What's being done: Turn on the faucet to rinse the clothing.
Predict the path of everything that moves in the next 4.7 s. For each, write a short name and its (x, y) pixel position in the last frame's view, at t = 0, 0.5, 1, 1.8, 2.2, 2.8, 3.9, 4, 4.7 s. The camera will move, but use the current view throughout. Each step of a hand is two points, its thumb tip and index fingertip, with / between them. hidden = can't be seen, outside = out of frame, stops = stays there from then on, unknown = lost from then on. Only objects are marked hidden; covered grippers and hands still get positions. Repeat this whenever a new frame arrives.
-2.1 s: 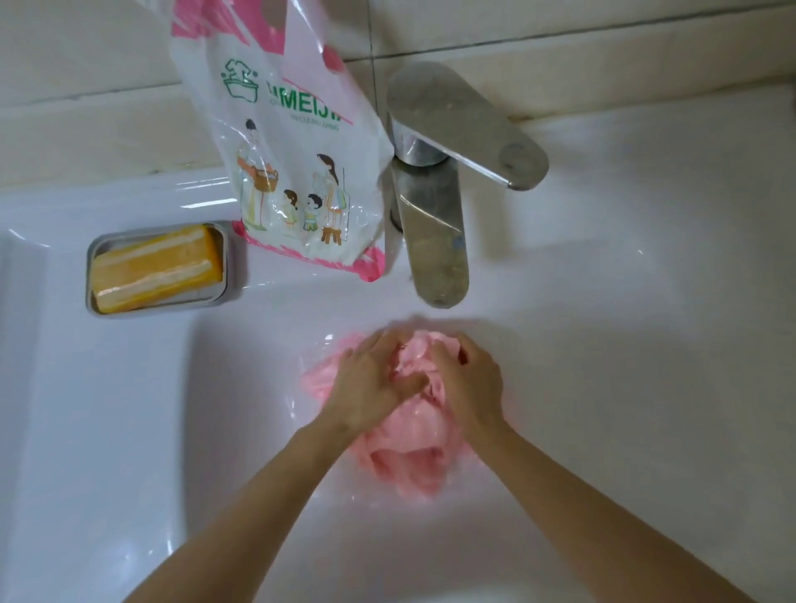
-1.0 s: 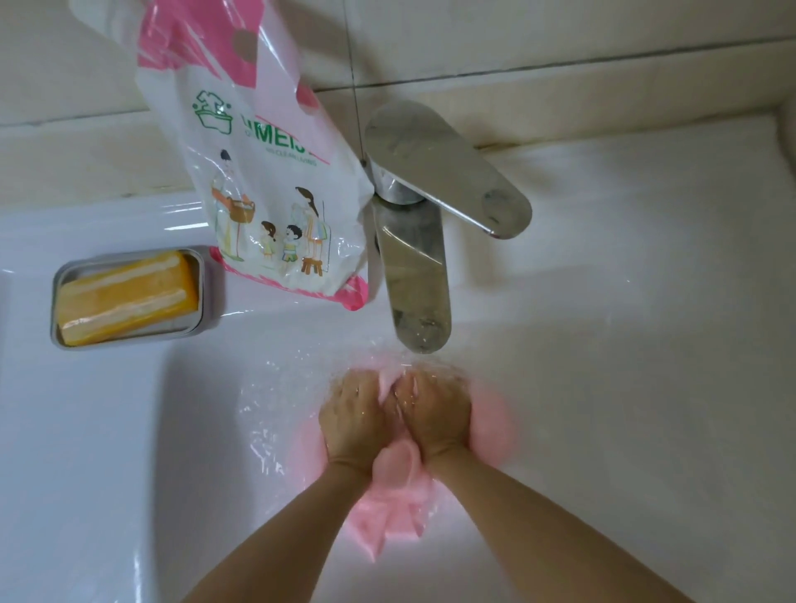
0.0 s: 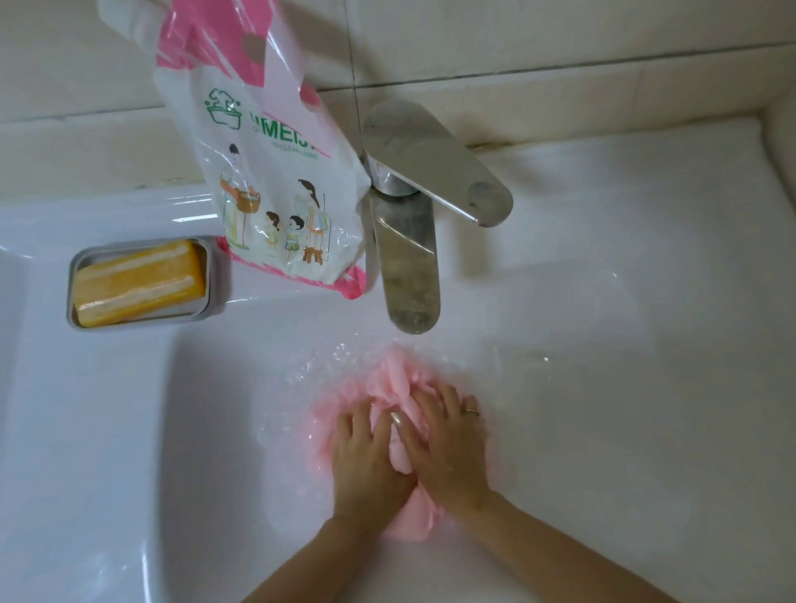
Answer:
pink garment: (398, 438) (399, 434) (395, 423) (424, 473) (418, 443) (408, 435) (410, 433) (409, 427) (310, 484)
left hand: (412, 436)/(394, 417) (399, 403)/(392, 385) (360, 373)/(337, 372) (418, 455)/(410, 418) (393, 397)/(383, 402) (343, 341)/(352, 344) (413, 397)/(389, 382) (408, 390)/(385, 375) (356, 453)/(309, 433)
right hand: (402, 409)/(412, 396) (407, 370)/(421, 389) (407, 376)/(417, 338) (417, 426)/(419, 410) (404, 393)/(417, 389) (445, 339)/(434, 383) (422, 382)/(416, 378) (415, 372)/(415, 379) (301, 577)/(309, 534)

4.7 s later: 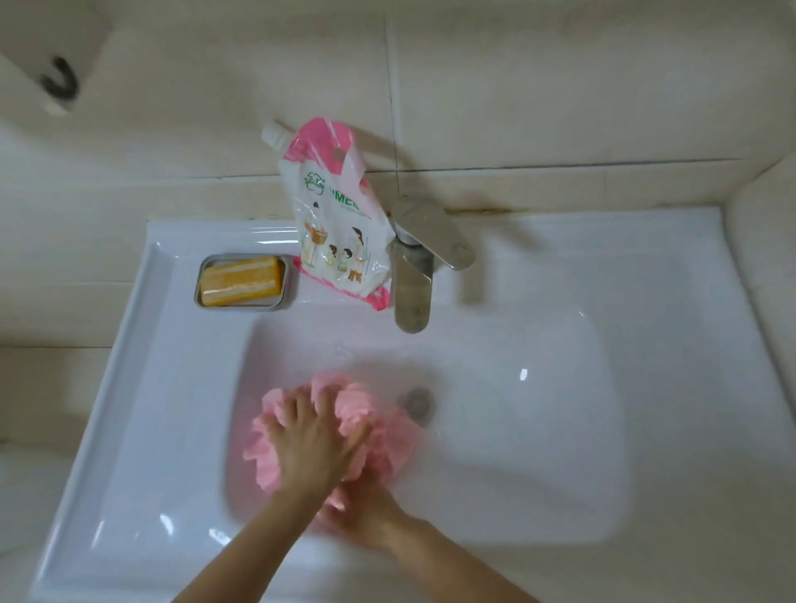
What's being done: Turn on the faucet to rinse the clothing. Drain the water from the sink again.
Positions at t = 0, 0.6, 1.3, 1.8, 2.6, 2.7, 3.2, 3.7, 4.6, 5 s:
pink garment: (330, 441) (335, 443) (336, 444) (334, 445) (332, 446) (333, 446) (336, 445) (323, 450) (312, 481) (305, 483)
left hand: (365, 421)/(334, 405) (337, 559)/(342, 468) (337, 499)/(351, 432) (337, 503)/(350, 438) (344, 480)/(354, 423) (341, 479)/(352, 422) (315, 567)/(339, 471) (315, 457)/(323, 415) (339, 483)/(348, 463) (308, 485)/(296, 452)
right hand: (313, 503)/(323, 484) (423, 433)/(416, 392) (450, 423)/(446, 408) (409, 437)/(424, 423) (411, 419)/(420, 402) (409, 414)/(416, 409) (491, 332)/(466, 324) (327, 496)/(360, 421) (335, 525)/(343, 415) (331, 515)/(330, 515)

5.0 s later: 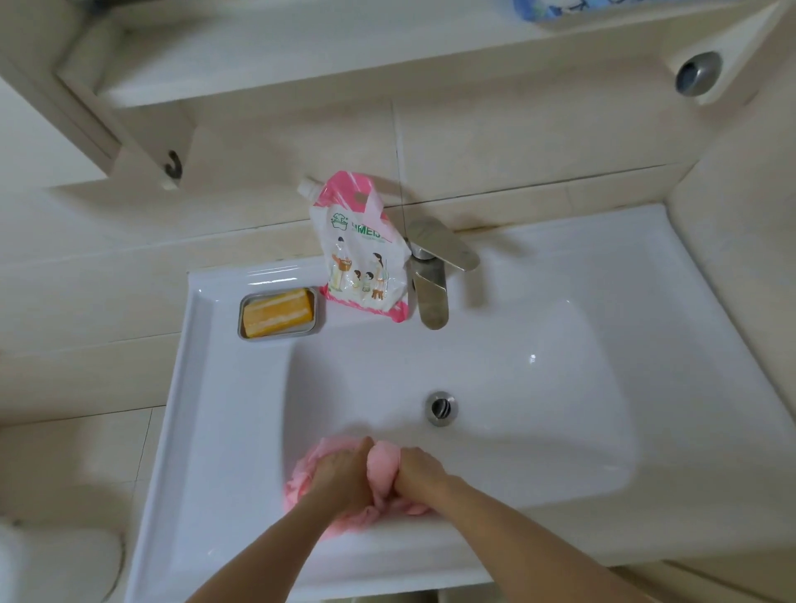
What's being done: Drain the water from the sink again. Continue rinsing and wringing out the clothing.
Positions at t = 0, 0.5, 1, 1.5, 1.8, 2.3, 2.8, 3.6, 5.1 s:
pink garment: (357, 482) (351, 487) (372, 477) (373, 475) (373, 478) (374, 477) (378, 470) (444, 419) (382, 402)
left hand: (357, 488)/(341, 461) (314, 533)/(327, 521) (373, 480)/(361, 442) (386, 477)/(366, 439) (389, 480)/(367, 438) (388, 482)/(368, 436) (395, 497)/(369, 438) (355, 416)/(344, 404) (391, 445)/(390, 432)
right hand: (386, 503)/(386, 502) (396, 486)/(391, 475) (467, 297)/(459, 288) (465, 415)/(470, 404) (453, 435)/(449, 404) (440, 434)/(433, 404) (415, 453)/(413, 425) (487, 396)/(508, 362) (402, 411)/(387, 387)

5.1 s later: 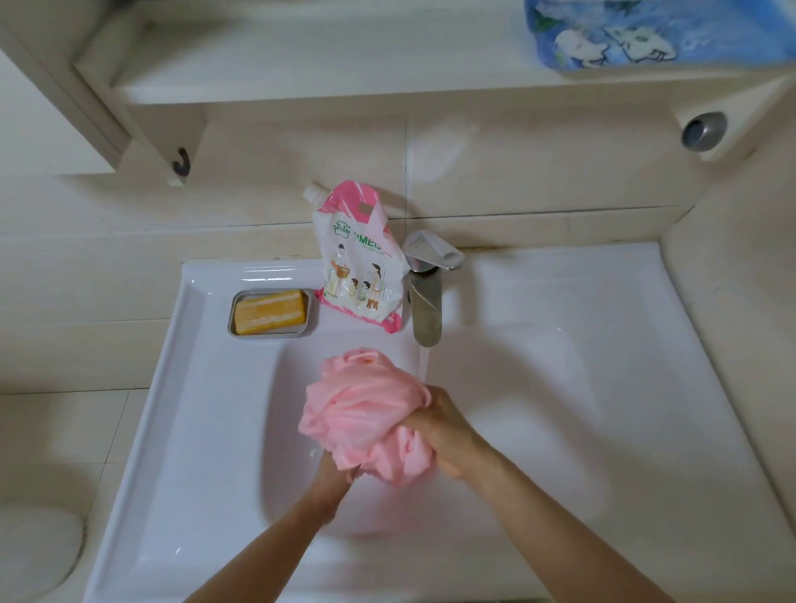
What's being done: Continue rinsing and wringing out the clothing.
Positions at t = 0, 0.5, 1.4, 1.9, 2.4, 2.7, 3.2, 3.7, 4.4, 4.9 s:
pink garment: (367, 414) (422, 439) (420, 446) (416, 436) (413, 440) (413, 438) (421, 435) (421, 435) (424, 437) (425, 449)
chrome faucet lever: (434, 250) (434, 250) (434, 250) (434, 250) (434, 250) (434, 250) (434, 250) (435, 250) (446, 263) (446, 263)
left hand: (372, 457)/(372, 443) (395, 453)/(372, 390) (419, 434)/(401, 423) (405, 405)/(409, 401) (412, 476)/(419, 440) (403, 515)/(414, 506) (363, 421)/(361, 407) (344, 440)/(338, 425) (395, 395)/(372, 385) (423, 429)/(420, 428)
right hand: (387, 427)/(374, 400) (484, 438)/(501, 407) (413, 421)/(428, 412) (412, 381)/(428, 402) (443, 475)/(431, 425) (442, 498)/(433, 494) (486, 315)/(480, 263) (490, 312)/(463, 258) (479, 372)/(498, 370) (435, 410)/(433, 410)

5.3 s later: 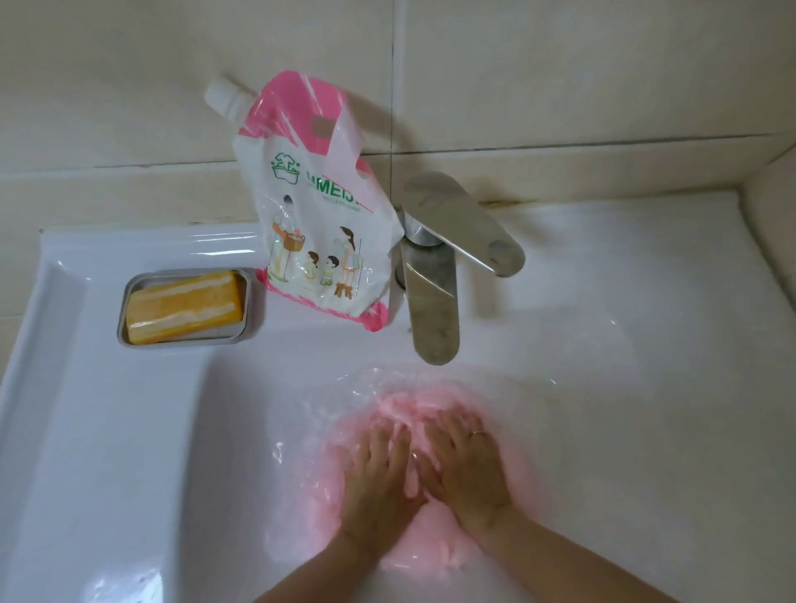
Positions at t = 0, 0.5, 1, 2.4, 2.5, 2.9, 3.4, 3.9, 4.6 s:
pink garment: (420, 475) (418, 452) (419, 447) (425, 473) (422, 469) (423, 461) (419, 446) (421, 490) (412, 457)
left hand: (420, 486)/(399, 444) (410, 404)/(399, 413) (417, 460)/(401, 422) (425, 486)/(407, 430) (427, 490)/(408, 432) (411, 429)/(395, 435) (423, 405)/(407, 385) (429, 509)/(408, 451) (414, 411)/(414, 417)
right hand: (419, 439)/(425, 418) (425, 382)/(430, 409) (403, 453)/(409, 387) (426, 458)/(427, 414) (421, 461)/(423, 423) (422, 410)/(435, 404) (445, 382)/(442, 393) (418, 471)/(421, 429) (423, 383)/(434, 406)

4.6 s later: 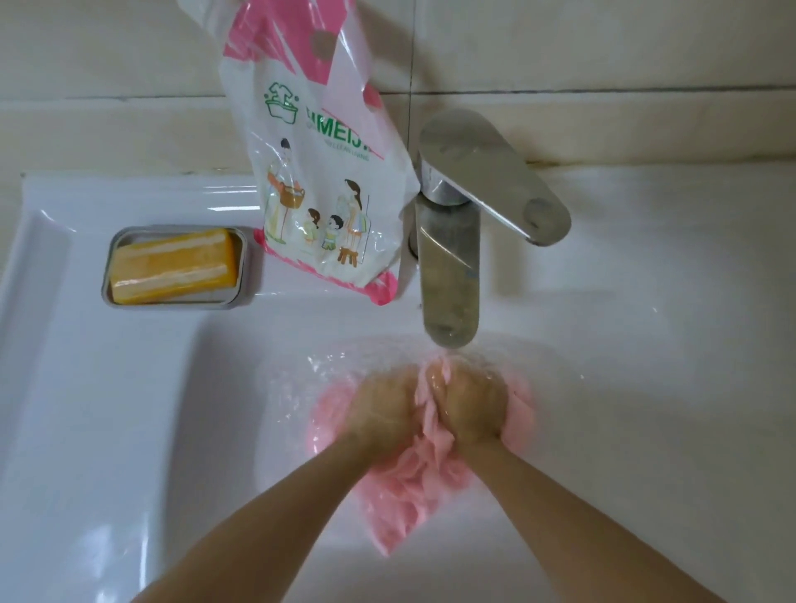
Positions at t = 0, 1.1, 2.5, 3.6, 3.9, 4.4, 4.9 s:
pink garment: (417, 441) (421, 437) (434, 448) (430, 462) (432, 447) stops
left hand: (422, 392)/(421, 399) (403, 403)/(406, 397) (425, 381)/(410, 382) (400, 423)/(404, 410) (416, 376)/(415, 372) (394, 377)/(395, 343) (419, 425)/(406, 397)
right hand: (433, 364)/(444, 389) (429, 386)/(435, 391) (434, 384)/(440, 383) (419, 412)/(430, 390) (433, 368)/(440, 388) (478, 373)/(480, 365) (419, 417)/(438, 389)

